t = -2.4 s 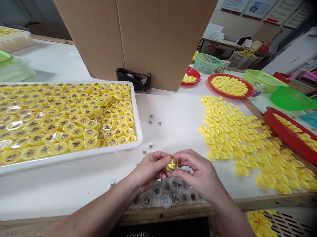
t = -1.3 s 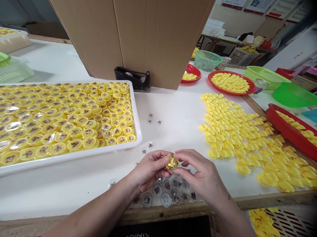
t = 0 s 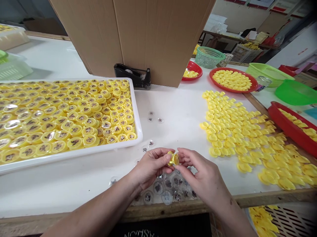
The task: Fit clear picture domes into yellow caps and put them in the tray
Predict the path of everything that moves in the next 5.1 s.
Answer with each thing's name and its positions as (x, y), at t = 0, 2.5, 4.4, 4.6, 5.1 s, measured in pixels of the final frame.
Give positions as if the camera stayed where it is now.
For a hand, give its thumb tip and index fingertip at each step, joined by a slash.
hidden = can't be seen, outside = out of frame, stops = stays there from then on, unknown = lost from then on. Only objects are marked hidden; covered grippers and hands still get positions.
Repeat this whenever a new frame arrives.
left hand: (173, 155)/(176, 153) (117, 92)/(112, 91) (110, 102)/(109, 96) (155, 143)/(153, 137) (167, 156)/(169, 153)

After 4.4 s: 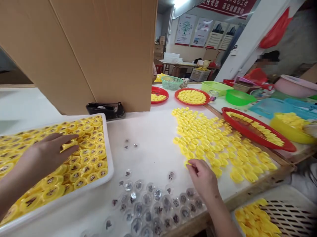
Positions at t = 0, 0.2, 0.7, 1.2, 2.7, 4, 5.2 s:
yellow cap: (188, 163) (189, 163) (189, 168) (172, 173) (135, 179) (134, 189) (67, 148)
left hand: (76, 144)/(76, 138) (116, 176)/(118, 169) (139, 183)/(142, 180) (139, 185)/(142, 183) (131, 175)/(138, 171) (133, 181)/(138, 182) (72, 153)/(72, 147)
right hand: (189, 165)/(188, 164) (192, 164)/(196, 165) (190, 167)/(189, 168) (177, 175)/(174, 177) (160, 180)/(162, 178) (140, 189)/(134, 191) (165, 173)/(166, 165)

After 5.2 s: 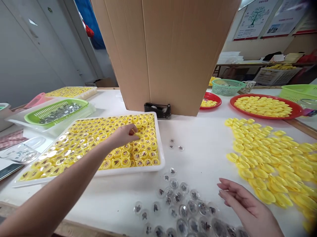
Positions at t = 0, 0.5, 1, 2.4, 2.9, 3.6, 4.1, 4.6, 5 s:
yellow cap: hidden hidden hidden (197, 197) (190, 188) stops
clear picture dome: hidden hidden hidden hidden (220, 198) (193, 182) (191, 187) (192, 187) (192, 189)
left hand: (139, 138)/(138, 134) (133, 138)/(134, 137) (160, 161)/(160, 154) (192, 189)/(199, 189) (186, 180)/(190, 180) (186, 178)/(191, 181) (187, 180)/(189, 182) stops

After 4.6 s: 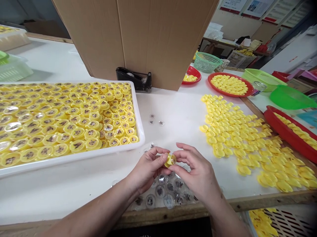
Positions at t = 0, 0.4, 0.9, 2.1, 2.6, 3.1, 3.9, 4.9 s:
yellow cap: (169, 161) (169, 162) (171, 162) (171, 161) (171, 162) (123, 99) hidden hidden
left hand: (170, 155)/(169, 154) (170, 155)/(168, 155) (170, 157)/(169, 155) (177, 166)/(177, 160) (174, 165)/(172, 164) (128, 100)/(125, 98) (126, 97)/(125, 97) (165, 161)/(166, 157)
right hand: (173, 164)/(174, 156) (172, 168)/(171, 160) (174, 167)/(171, 159) (173, 167)/(174, 160) (172, 168)/(170, 165) (187, 153)/(186, 147) (186, 155)/(183, 151) (213, 140)/(213, 142)

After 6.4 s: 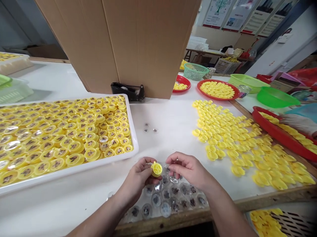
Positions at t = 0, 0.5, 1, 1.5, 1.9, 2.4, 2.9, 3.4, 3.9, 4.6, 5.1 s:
clear picture dome: (168, 166) (158, 167) (159, 171) (159, 170) (160, 170) (160, 170) (157, 172) (158, 174) hidden hidden hidden
left hand: (158, 167)/(156, 163) (158, 165)/(158, 162) (157, 167)/(159, 161) (154, 170)/(158, 164) (156, 170)/(159, 164) (155, 172)/(158, 164) (157, 172)/(157, 167) (158, 172)/(159, 170) (158, 170)/(164, 163) (110, 112)/(108, 109) (108, 111)/(104, 104)
right hand: (171, 166)/(167, 165) (160, 170)/(156, 166) (161, 172)/(156, 167) (159, 172)/(157, 164) (162, 173)/(158, 167) (162, 172)/(158, 165) (159, 174)/(156, 167) (159, 173)/(158, 174) (160, 162)/(158, 163) (175, 154)/(174, 150) (206, 150)/(203, 148)

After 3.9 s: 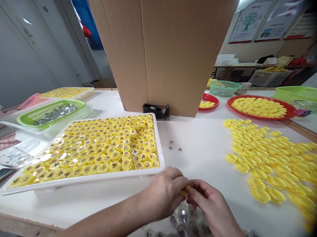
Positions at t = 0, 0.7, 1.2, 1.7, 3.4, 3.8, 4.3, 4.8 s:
yellow cap: hidden hidden hidden hidden (177, 187) (175, 180) (174, 178) (173, 175)
bunch of clear picture domes: (183, 223) (183, 223) (183, 223) (183, 223) (207, 231) (217, 227) (218, 226) (231, 227)
left hand: (186, 194)/(193, 188) (141, 129)/(140, 125) (139, 128)/(137, 122) (171, 169)/(173, 162) (177, 174)/(184, 181) (173, 169)/(181, 175) (173, 167)/(181, 173) (170, 164)/(178, 169)
right hand: (188, 185)/(185, 186) (204, 180)/(202, 175) (247, 183)/(243, 180) (248, 171)/(244, 168) (159, 221)/(166, 215) (189, 227)/(181, 212) (146, 232)/(143, 230) (184, 211)/(183, 216)

